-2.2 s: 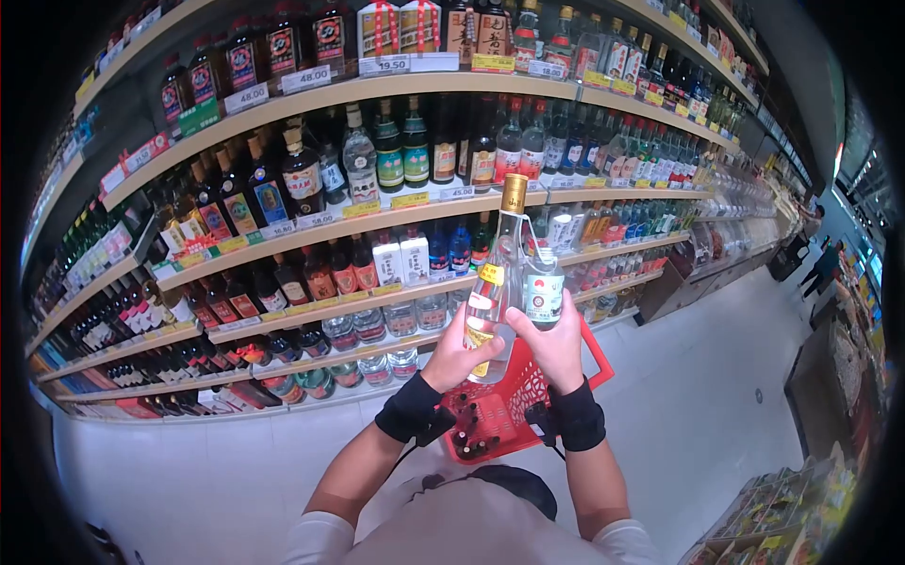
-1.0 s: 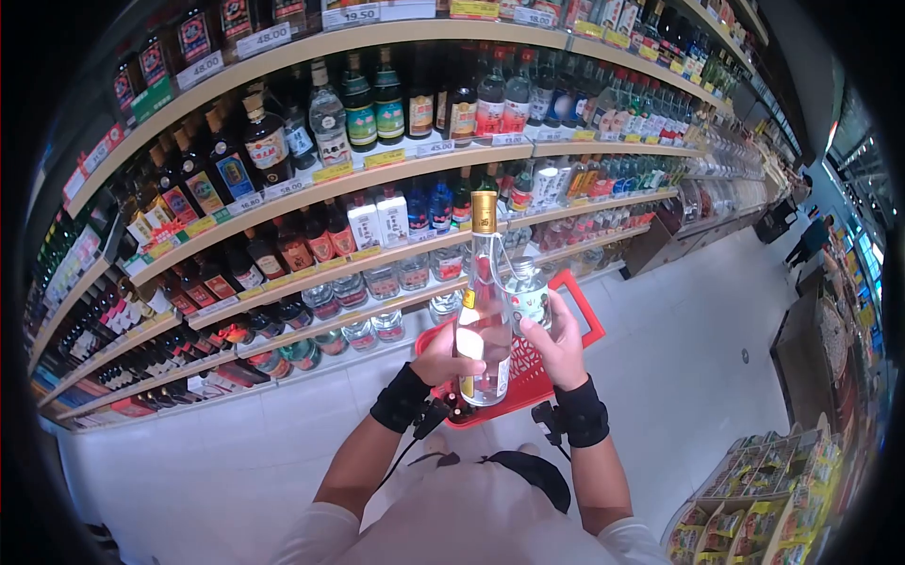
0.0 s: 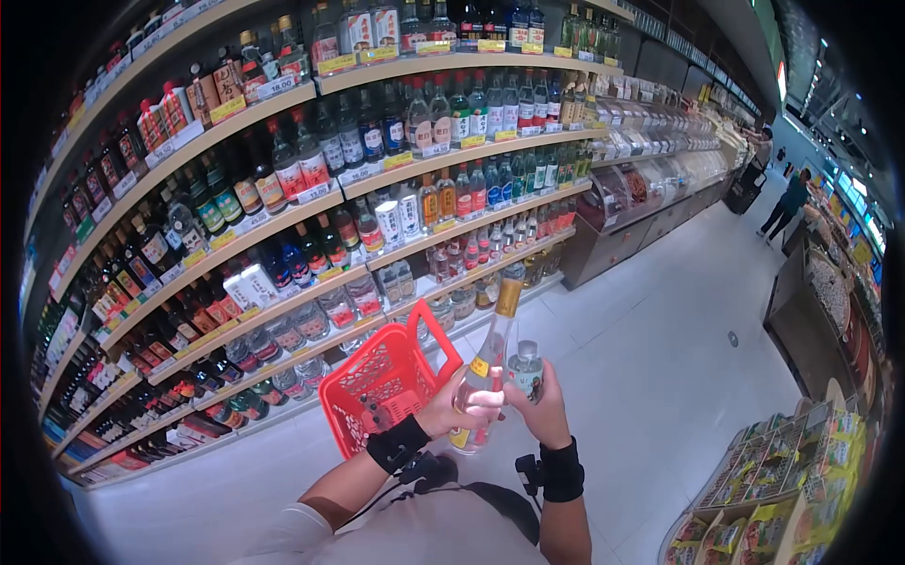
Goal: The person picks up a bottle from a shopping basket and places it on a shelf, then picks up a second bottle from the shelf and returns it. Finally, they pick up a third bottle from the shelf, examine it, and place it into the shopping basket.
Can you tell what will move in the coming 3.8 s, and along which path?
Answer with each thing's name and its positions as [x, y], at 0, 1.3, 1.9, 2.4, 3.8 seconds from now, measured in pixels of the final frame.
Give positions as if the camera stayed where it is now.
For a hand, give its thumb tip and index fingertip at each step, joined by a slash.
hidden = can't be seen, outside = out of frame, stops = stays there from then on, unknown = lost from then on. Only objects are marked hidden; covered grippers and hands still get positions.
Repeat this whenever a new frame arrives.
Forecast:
tall clear bottle with gold cap: [485, 370] [572, 220] [616, 199] [639, 171] [617, 98]
small clear bottle with pale green label: [526, 374] [595, 213] [635, 192] [652, 169] [626, 96]
left hand: [484, 423]/[492, 369] [585, 244]/[571, 223] [633, 219]/[614, 205] [647, 186]/[636, 170] [623, 108]/[613, 92]
right hand: [505, 391]/[522, 363] [587, 220]/[585, 214] [634, 198]/[628, 192] [646, 174]/[645, 168] [626, 103]/[622, 91]

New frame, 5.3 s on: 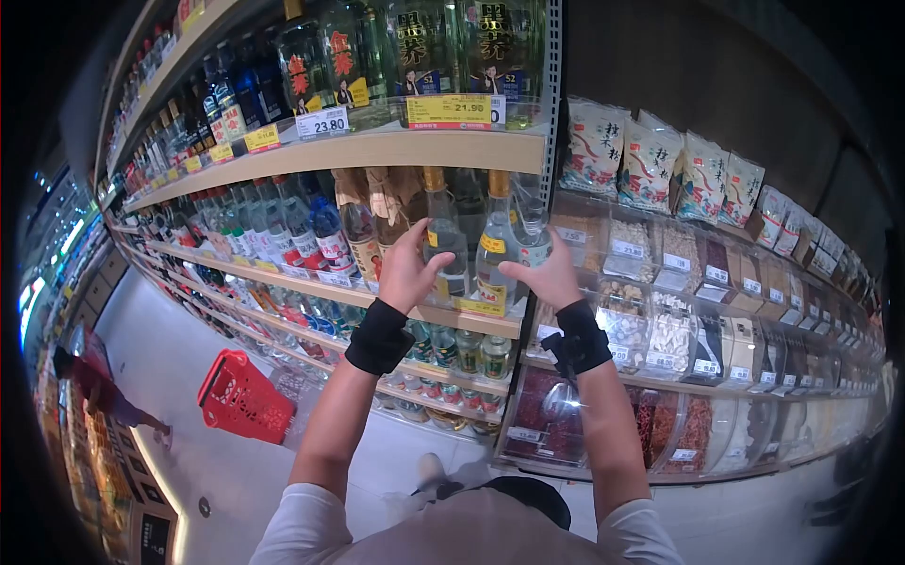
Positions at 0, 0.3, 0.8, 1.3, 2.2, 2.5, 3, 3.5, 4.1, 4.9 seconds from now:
left hand: [451, 258]/[426, 225] [451, 255]/[425, 220] [454, 252]/[422, 223] [457, 250]/[423, 227] [444, 245]/[425, 221] [446, 244]/[427, 220] [404, 285]/[403, 298] [365, 392]/[364, 417] [296, 439]/[298, 438] [222, 490]/[223, 487]
right hand: [503, 267]/[527, 230] [504, 266]/[522, 229] [502, 266]/[520, 233] [498, 267]/[520, 234] [498, 291]/[529, 250] [489, 290]/[535, 245] [516, 295]/[544, 260] [539, 357]/[532, 361] [479, 425]/[470, 427] [345, 458]/[343, 455]

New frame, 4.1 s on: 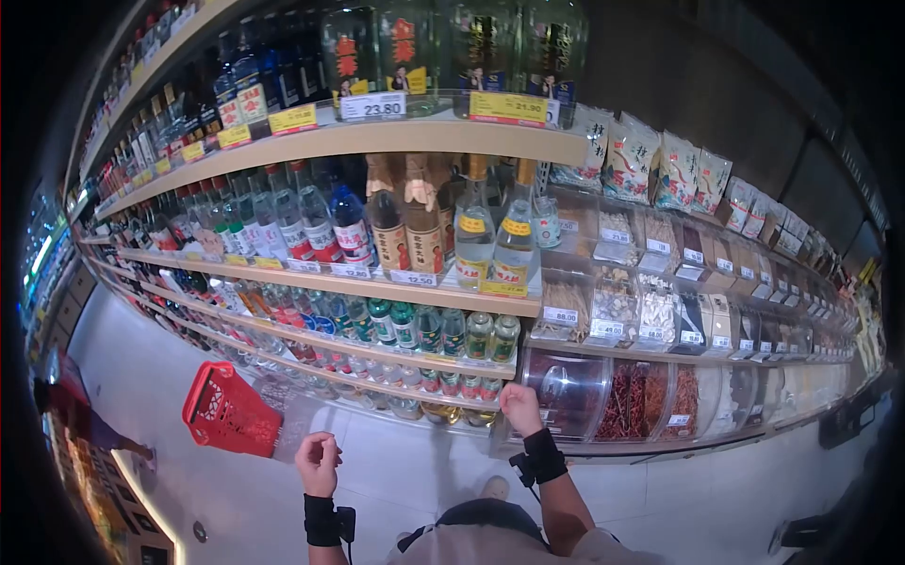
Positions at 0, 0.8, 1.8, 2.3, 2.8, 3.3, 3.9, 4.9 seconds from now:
left hand: [330, 440]/[331, 438] [243, 510]/[244, 507] [187, 486]/[187, 485] [145, 462]/[145, 459] [133, 469]/[132, 467] [118, 435]/[119, 434] [123, 390]/[125, 388] [127, 375]/[128, 373]
right hand: [508, 402]/[500, 404] [381, 453]/[378, 450] [246, 401]/[251, 409] [214, 419]/[215, 421] [184, 424]/[185, 424] [157, 384]/[159, 385] [184, 384]/[186, 385] [169, 409]/[168, 416]

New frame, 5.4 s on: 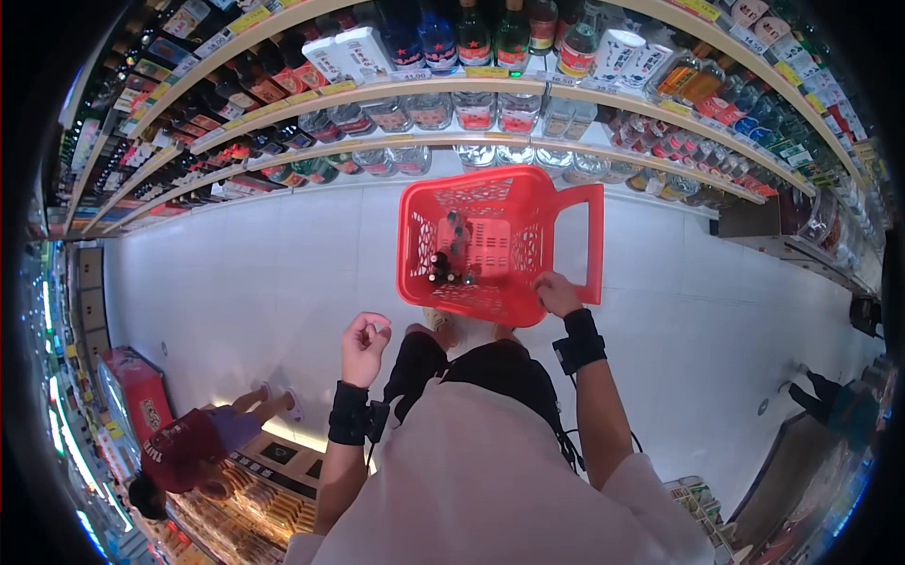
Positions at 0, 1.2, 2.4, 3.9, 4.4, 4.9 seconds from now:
clear bottle with blue label and green cap: hidden hidden hidden [445, 187] [383, 72] [328, 37]
left hand: [385, 331]/[386, 325] [348, 280]/[348, 277] [364, 281]/[365, 278] [420, 217]/[421, 181] [396, 174]/[394, 118] [248, 117]/[365, 107]
right hand: [544, 289]/[536, 289] [500, 288]/[494, 287] [447, 217]/[457, 215] [471, 161]/[485, 160] [398, 2]/outside [333, 9]/outside

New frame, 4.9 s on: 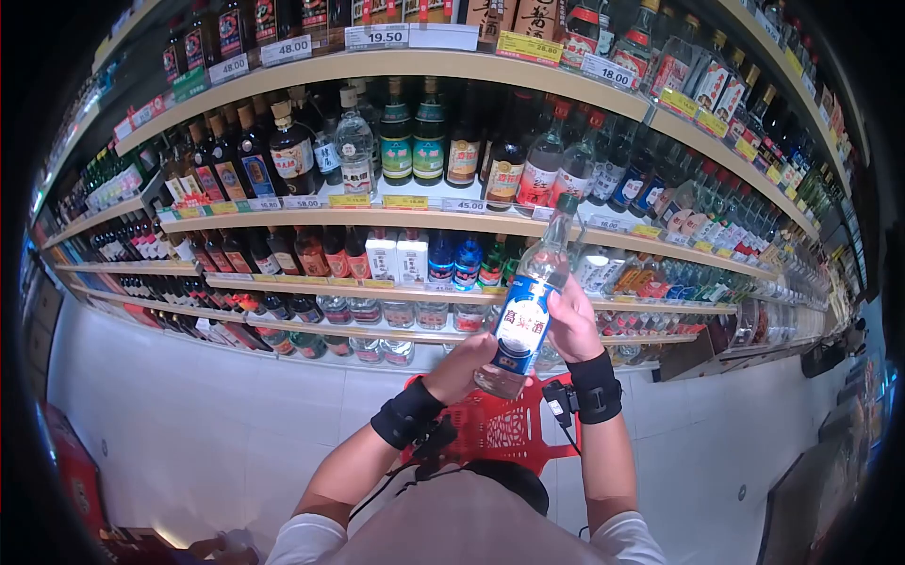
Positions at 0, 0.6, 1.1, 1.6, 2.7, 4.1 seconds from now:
clear bottle with blue label and green cap: [529, 304] [517, 317] [497, 340] [459, 324] [404, 368] [654, 463]
left hand: [490, 338]/[525, 342] [488, 341]/[507, 337] [451, 349]/[501, 373] [459, 398]/[446, 341] [368, 426]/[428, 409] [644, 475]/[644, 429]
right hand: [547, 296]/[541, 255] [525, 306]/[531, 270] [528, 302]/[504, 276] [473, 313]/[475, 288] [407, 361]/[414, 301] [640, 485]/[682, 451]

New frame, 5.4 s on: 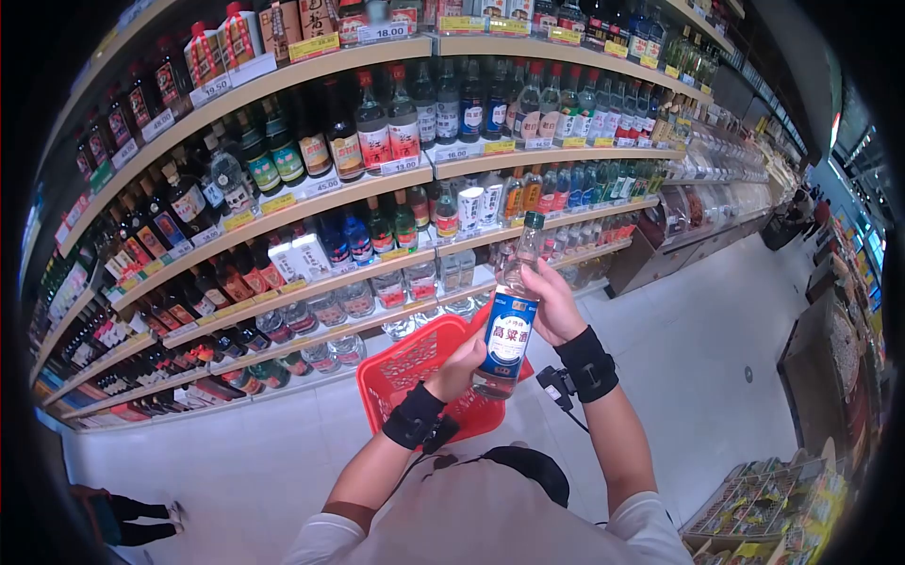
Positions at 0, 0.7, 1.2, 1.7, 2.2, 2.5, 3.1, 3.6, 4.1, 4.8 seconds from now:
clear bottle with blue label and green cap: [511, 316] [612, 295] [650, 281] [612, 225] [566, 167] [562, 138] [506, 107] stops
left hand: [490, 343]/[510, 326] [621, 335]/[603, 311] [660, 314]/[643, 295] [623, 251]/[600, 235] [582, 193]/[561, 182] [577, 163]/[557, 144] [525, 119]/[508, 104] [515, 120]/[496, 105] [513, 124]/[488, 105] [512, 129]/[489, 109]
right hand: [525, 271]/[515, 258] [621, 271]/[609, 255] [657, 258]/[647, 245] [613, 209]/[604, 193] [571, 167]/[560, 154] [569, 141]/[555, 120] [552, 122]/[544, 102] [558, 118]/[553, 104] [545, 98]/[548, 79] [528, 92]/[539, 92]

